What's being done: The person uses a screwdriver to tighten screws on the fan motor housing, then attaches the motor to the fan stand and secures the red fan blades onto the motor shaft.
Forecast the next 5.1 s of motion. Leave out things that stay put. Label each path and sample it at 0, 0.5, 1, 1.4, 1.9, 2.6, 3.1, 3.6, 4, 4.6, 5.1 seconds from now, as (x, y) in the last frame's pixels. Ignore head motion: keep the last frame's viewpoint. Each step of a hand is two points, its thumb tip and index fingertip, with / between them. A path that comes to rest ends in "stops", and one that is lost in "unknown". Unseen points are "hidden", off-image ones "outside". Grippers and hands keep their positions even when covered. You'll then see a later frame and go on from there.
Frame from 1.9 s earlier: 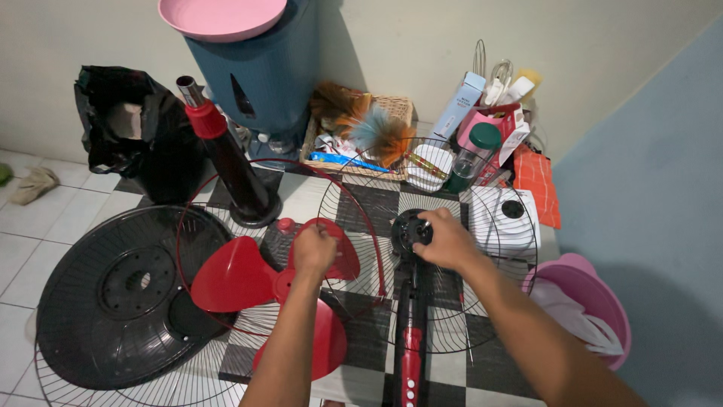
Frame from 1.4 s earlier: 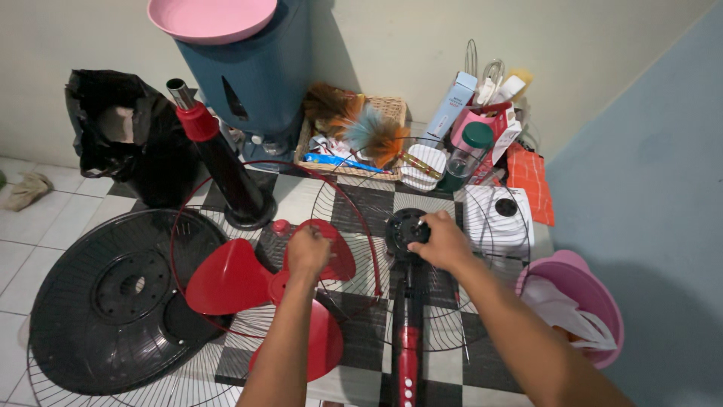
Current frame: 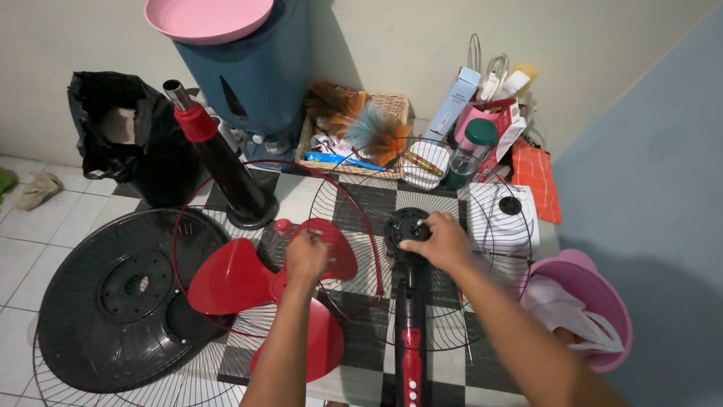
right hand: (404, 246)/(426, 226) (410, 248)/(434, 233) (406, 246)/(426, 220) (398, 239)/(427, 222) (403, 242)/(424, 217) (408, 245)/(427, 223) (414, 249)/(412, 215) (398, 236)/(422, 221) (401, 242)/(419, 212) (403, 239)/(424, 223) (401, 232)/(429, 220)

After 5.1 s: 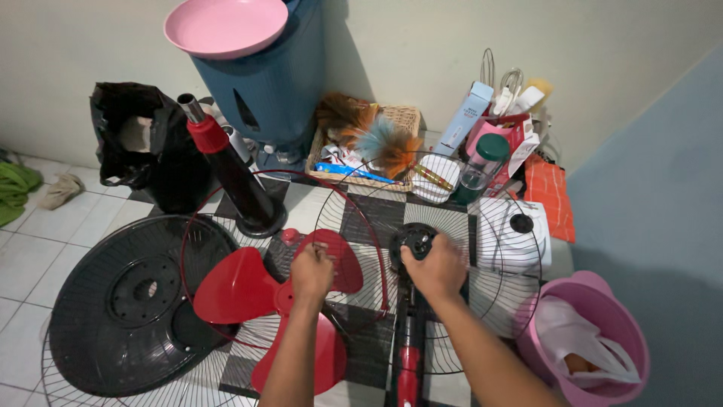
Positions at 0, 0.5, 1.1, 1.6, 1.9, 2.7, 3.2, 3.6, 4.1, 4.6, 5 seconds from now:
left hand: (322, 250)/(326, 248) (323, 253)/(326, 249) (322, 251)/(325, 247) (322, 253)/(326, 250) (321, 253)/(324, 250) (323, 243)/(301, 225) outside outside outside outside/(372, 400) (295, 351)/(294, 343)
right hand: (405, 248)/(434, 237) (414, 261)/(422, 234) (408, 258)/(427, 240) (404, 253)/(429, 236) (405, 254)/(431, 237) (542, 361)/(541, 367) (473, 354)/(479, 357) (483, 354)/(490, 356) (459, 302)/(457, 279) (459, 309)/(464, 294) (415, 392)/(426, 395)

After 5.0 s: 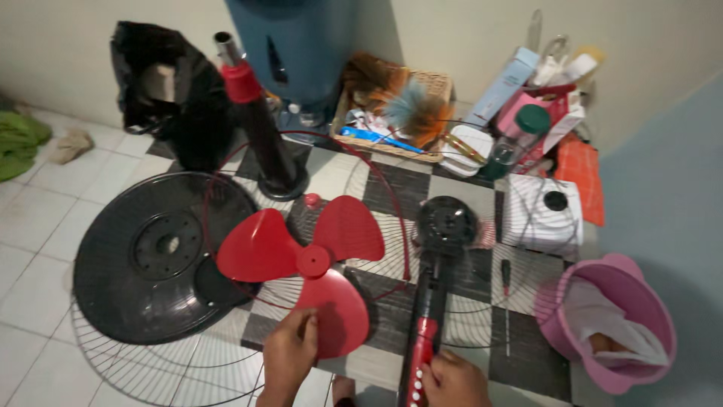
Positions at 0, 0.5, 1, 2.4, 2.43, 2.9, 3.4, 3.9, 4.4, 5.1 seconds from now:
red three-blade fan propeller: (313, 261) (313, 261) (318, 263) (314, 265) (312, 265) (289, 274) (217, 283) (302, 218) (453, 209) (452, 223)
black and red fan motor with rear wire grille: (438, 254) (416, 333) stops
left hand: (313, 320)/(311, 311) (265, 308)/(256, 297) (265, 308)/(257, 295) (284, 298)/(288, 288) (287, 299)/(292, 290) (286, 293)/(286, 293) (213, 292)/(212, 284) (277, 237)/(283, 217) (427, 218)/(431, 221) (437, 224)/(435, 228)
right hand: (427, 368)/(437, 372) (324, 306)/(329, 269) (311, 281)/(319, 243) (304, 283)/(319, 240) (303, 284)/(318, 241) (293, 299)/(298, 247) (281, 307)/(289, 271) (367, 267)/(370, 255) (502, 270)/(505, 260) (503, 276)/(508, 266)

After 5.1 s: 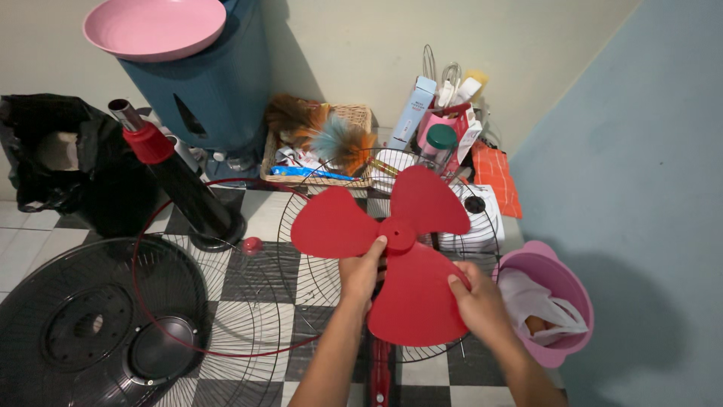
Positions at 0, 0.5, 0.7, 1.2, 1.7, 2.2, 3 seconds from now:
left hand: (382, 240)/(383, 243) (380, 241)/(377, 239) (381, 239)/(376, 235) (378, 235)/(375, 229) (381, 229)/(378, 226) (378, 233)/(378, 233) (376, 235)/(375, 233)
right hand: (452, 276)/(455, 266) (393, 259)/(407, 217) (385, 257)/(400, 213) (387, 255)/(399, 212) (388, 249)/(399, 205) (386, 251)/(396, 209) (383, 252)/(395, 211)

